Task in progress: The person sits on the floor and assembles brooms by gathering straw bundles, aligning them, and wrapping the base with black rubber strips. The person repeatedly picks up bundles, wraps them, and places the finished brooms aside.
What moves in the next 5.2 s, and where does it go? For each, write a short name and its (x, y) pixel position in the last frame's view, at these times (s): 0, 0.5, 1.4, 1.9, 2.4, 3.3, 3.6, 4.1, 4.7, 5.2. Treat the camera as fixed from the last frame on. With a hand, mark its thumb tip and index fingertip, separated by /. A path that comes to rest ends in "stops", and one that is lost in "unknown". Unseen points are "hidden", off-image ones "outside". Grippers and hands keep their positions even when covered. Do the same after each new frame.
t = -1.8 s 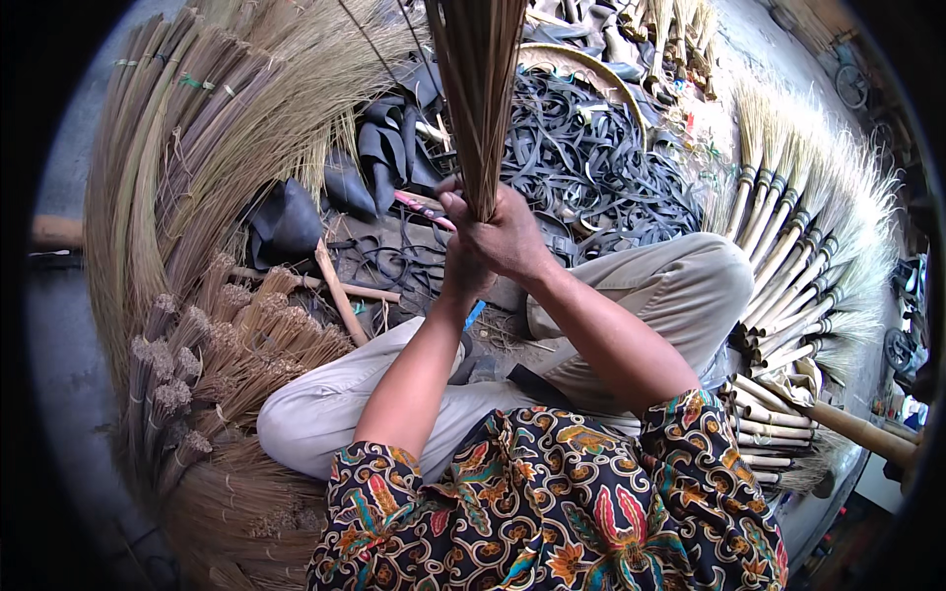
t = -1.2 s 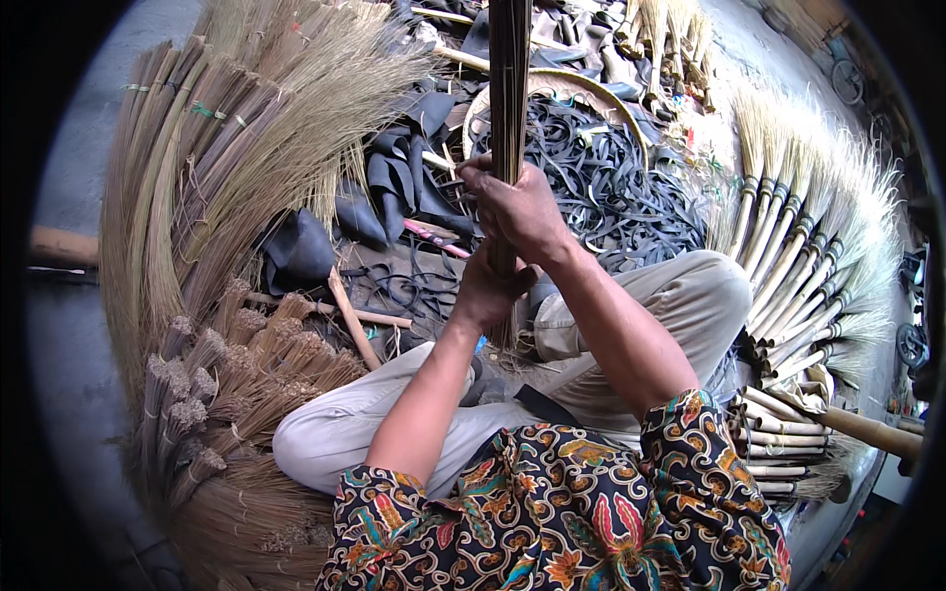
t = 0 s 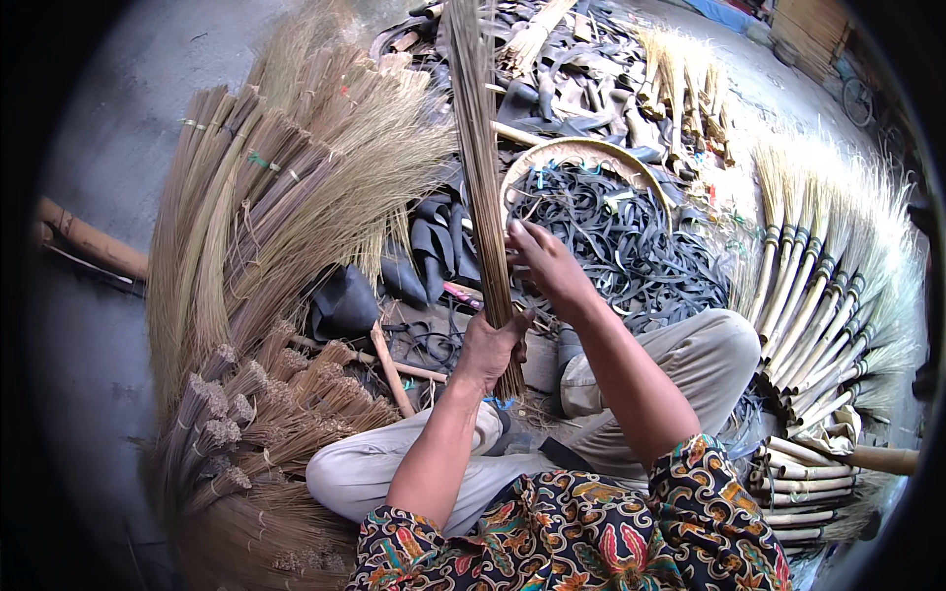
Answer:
brown straw bundle: (480, 170) (378, 186) (568, 170) (587, 151) (535, 157) (505, 145) (510, 142) (501, 152) (506, 157) (436, 194)
thin handful of straws: hidden hidden hidden hidden hidden (712, 411) (731, 403) (739, 386) (859, 345) (432, 157)
left hand: (533, 312)/(522, 326) (479, 267)/(479, 287) (553, 353)/(547, 345) (556, 336)/(549, 335) (520, 318)/(503, 320) (490, 312)/(471, 317) (496, 309)/(477, 315) (494, 316)/(477, 321) (522, 308)/(508, 310) (517, 286)/(505, 282)
right hand: (513, 230)/(500, 243) (500, 356)/(531, 351) (513, 227)/(519, 249) (536, 230)/(527, 233) (718, 258)/(709, 240) (685, 437)/(691, 446) (698, 437)/(700, 443) (712, 422)/(712, 427) (830, 352)/(819, 345) (515, 309)/(502, 305)

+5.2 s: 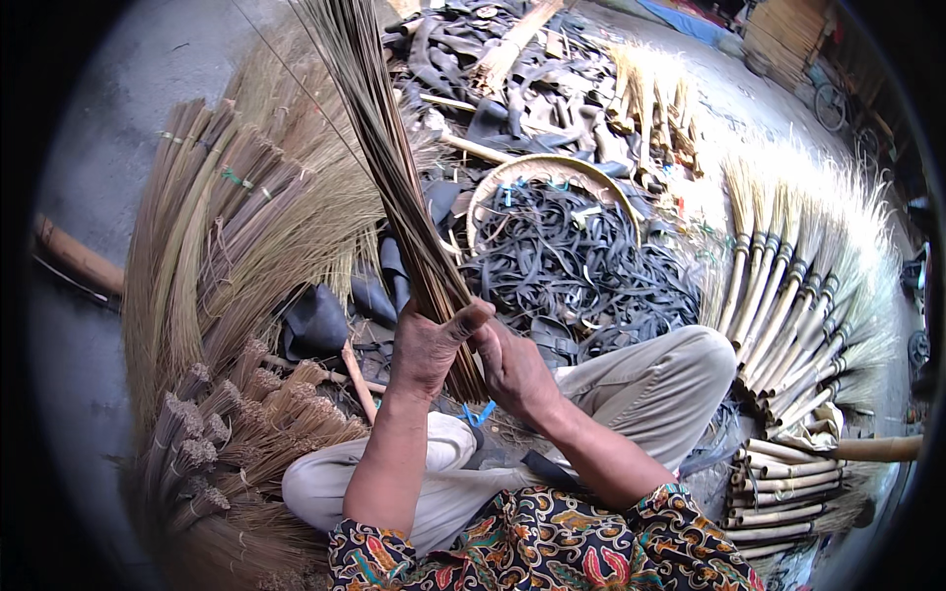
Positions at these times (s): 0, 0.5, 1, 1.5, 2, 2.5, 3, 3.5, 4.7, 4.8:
brown straw bundle: (402, 214) (492, 175) (493, 240) (477, 249) (524, 216) (499, 207) (488, 173) (343, 274) (367, 239) (367, 240)
black rubber strip: hidden hidden hidden hidden hidden hidden hidden (457, 328) (328, 341) (332, 347)
left hand: (483, 304)/(471, 301) (497, 358)/(486, 342) (505, 343)/(501, 341) (503, 343)/(499, 325) (524, 370)/(516, 362) (506, 357)/(499, 354) (458, 356)/(441, 352) (347, 351)/(337, 347) (343, 357)/(332, 354) (341, 359)/(329, 351)
right hand: (482, 327)/(469, 324) (428, 248)/(436, 238) (441, 304)/(444, 288) (453, 323)/(453, 310) (472, 275)/(470, 255) (449, 279)/(453, 285) (424, 278)/(427, 284) (450, 338)/(460, 338) (342, 346)/(346, 358) (350, 356)/(359, 366)

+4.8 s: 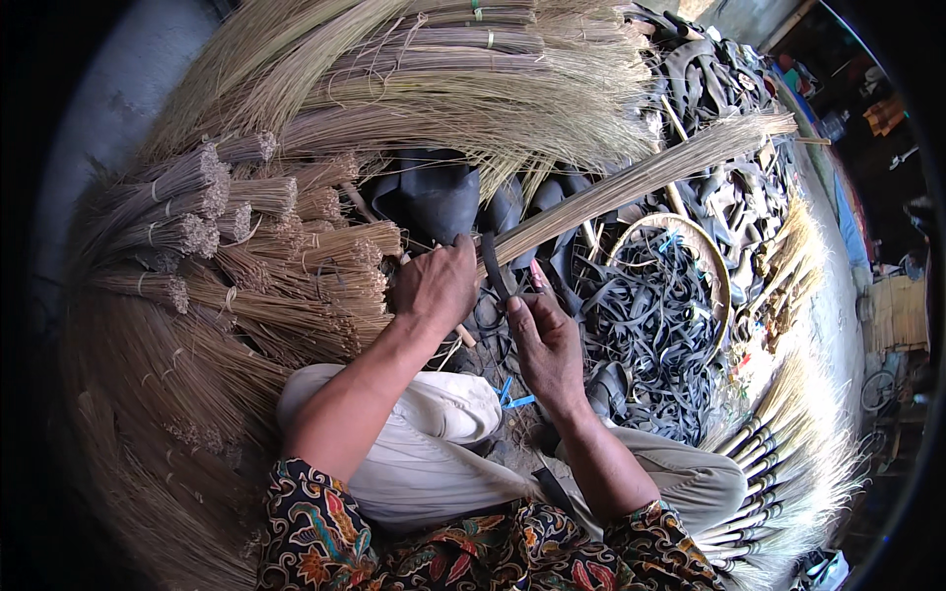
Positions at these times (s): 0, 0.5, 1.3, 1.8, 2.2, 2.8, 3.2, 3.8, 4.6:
brown straw bundle: (599, 197) (611, 210) (642, 259) (618, 243) (612, 219) (659, 237) (654, 237) (641, 231) (621, 222)
black rubber strip: (494, 269) (502, 290) (514, 299) (509, 297) (505, 304) (524, 313) (510, 301) (507, 282) (501, 280)
left hand: (463, 271)/(457, 251) (487, 291)/(485, 254) (505, 326)/(500, 316) (495, 294)/(494, 284) (492, 293)/(488, 271) (531, 340)/(518, 322) (504, 316)/(501, 308) (502, 302)/(497, 291) (483, 285)/(482, 271)
right hand: (513, 299)/(503, 310) (535, 326)/(526, 338) (526, 298)/(538, 304) (532, 303)/(518, 320) (524, 356)/(527, 368) (563, 325)/(570, 322) (507, 284)/(514, 290) (510, 286)/(502, 305) (509, 289)/(500, 294)

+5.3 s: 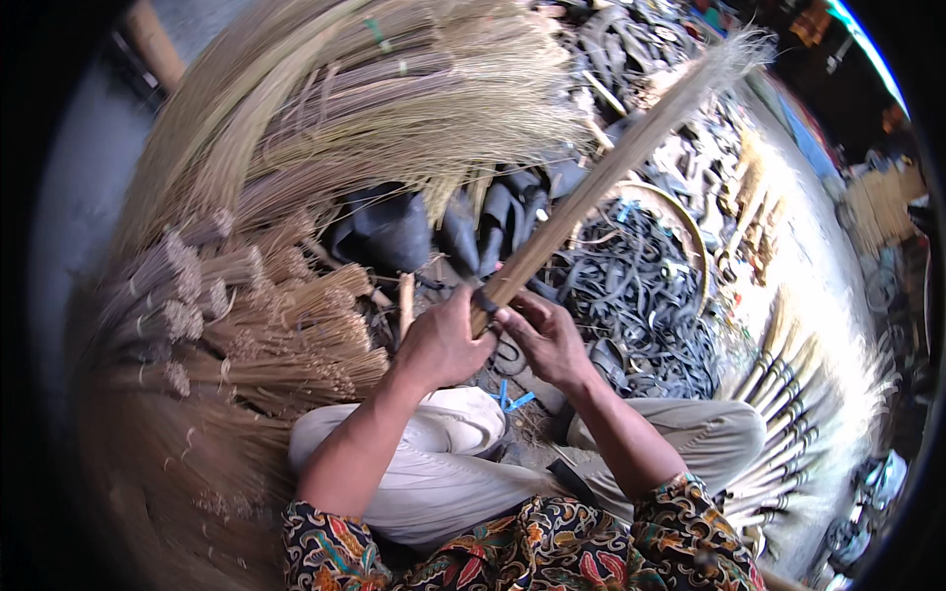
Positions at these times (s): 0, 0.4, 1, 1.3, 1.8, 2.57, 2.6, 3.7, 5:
brown straw bundle: (591, 189) (603, 184) (574, 212) (583, 168) (590, 217) (560, 188) (561, 185) (479, 142) (563, 187)
black rubber strip: (483, 301) (471, 326) (487, 301) (509, 315) (501, 301) (489, 299) (489, 298) (496, 276) (572, 337)
left hand: (495, 340)/(482, 314) (498, 356)/(496, 337) (496, 311)/(470, 296) (500, 306)/(497, 316) (510, 314)/(490, 305) (497, 310)/(483, 300) (496, 306)/(485, 295) (512, 276)/(492, 233) (596, 325)/(583, 338)
right hand: (499, 318)/(489, 304) (491, 327)/(474, 315) (521, 325)/(524, 340) (548, 345)/(545, 349) (543, 303)/(541, 279) (515, 305)/(507, 289) (515, 306)/(506, 289) (481, 337)/(486, 293) (659, 319)/(647, 313)

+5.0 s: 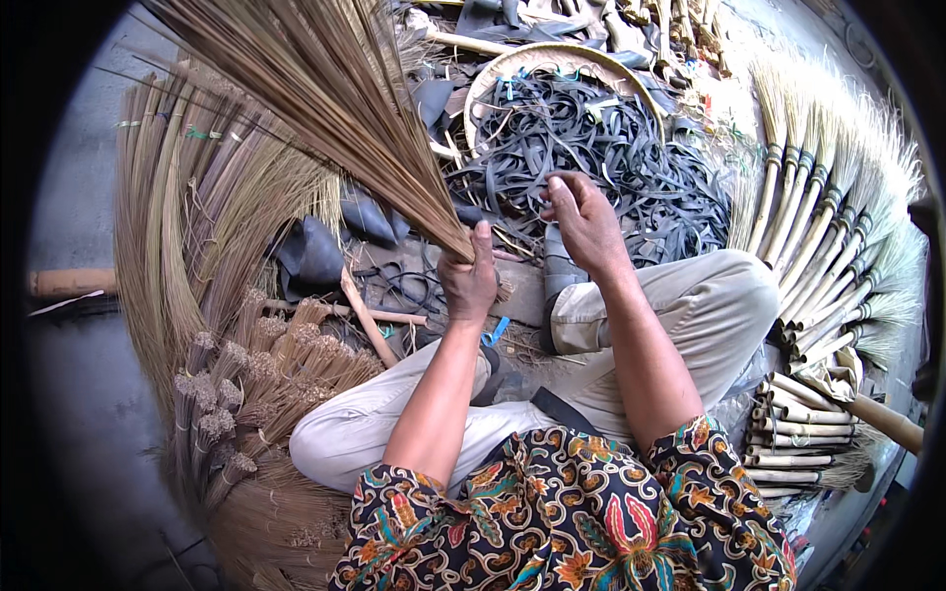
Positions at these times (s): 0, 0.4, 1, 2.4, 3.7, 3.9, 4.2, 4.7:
brown straw bundle: (362, 140) (342, 103) outside hidden hidden hidden hidden hidden
greenish straw bundle: hidden hidden hidden (154, 203) (276, 183) (282, 192) (387, 94) (481, 160)
left hand: (486, 234)/(492, 250) (456, 189)/(433, 162) (199, 239)/(218, 231) (172, 190)/(157, 180) (275, 219)/(286, 176) (326, 203)/(328, 198) (438, 288)/(379, 179) (332, 305)/(317, 284)
right hand: (552, 186)/(545, 185) (479, 292)/(484, 259) outside (647, 127)/(657, 133) (443, 333)/(437, 280) (443, 339)/(440, 298) (410, 245)/(422, 230) (689, 27)/(674, 31)

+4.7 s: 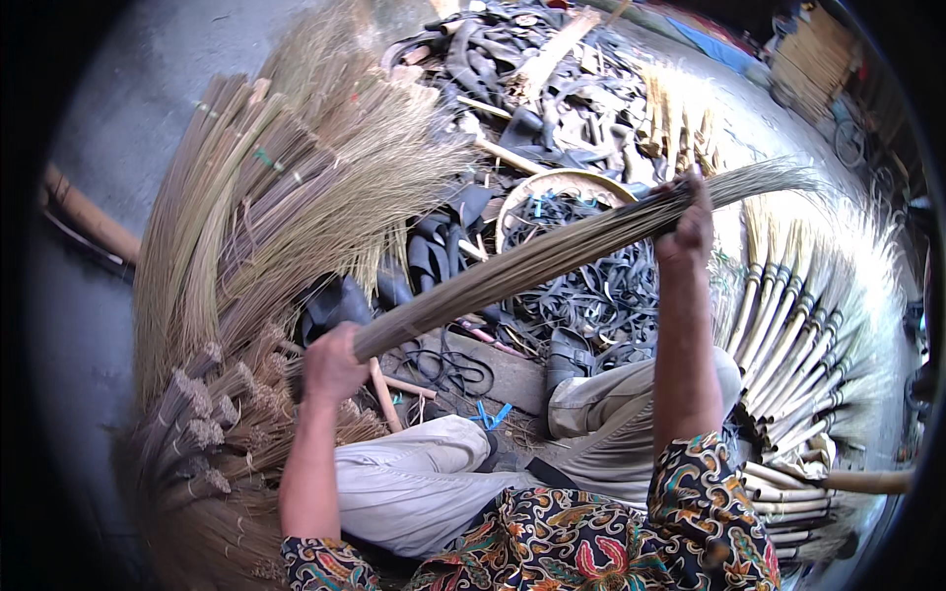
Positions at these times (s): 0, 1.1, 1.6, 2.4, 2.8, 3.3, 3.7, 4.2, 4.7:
greenish straw bundle: (532, 263) (496, 322) (496, 323) (487, 323) (472, 291) (332, 217) (399, 206) (590, 243) (499, 248)
pale straw bundle: hidden hidden hidden (517, 324) (637, 258) (722, 327) (680, 347) (680, 304) (680, 304)
left hand: (370, 355)/(360, 334) (507, 387)/(507, 386) (503, 386)/(505, 386) (501, 381)/(503, 385) (489, 362)/(482, 367) (379, 309)/(380, 312) (443, 333)/(433, 329) (568, 358)/(558, 338) (530, 351)/(525, 333)
right hand: (690, 175)/(679, 179) (498, 371)/(494, 377) (498, 371)/(495, 374) (507, 357)/(505, 371) (611, 270)/(621, 292) (704, 347)/(703, 362) (676, 349)/(701, 358) (553, 230)/(542, 232) (487, 327)/(484, 310)

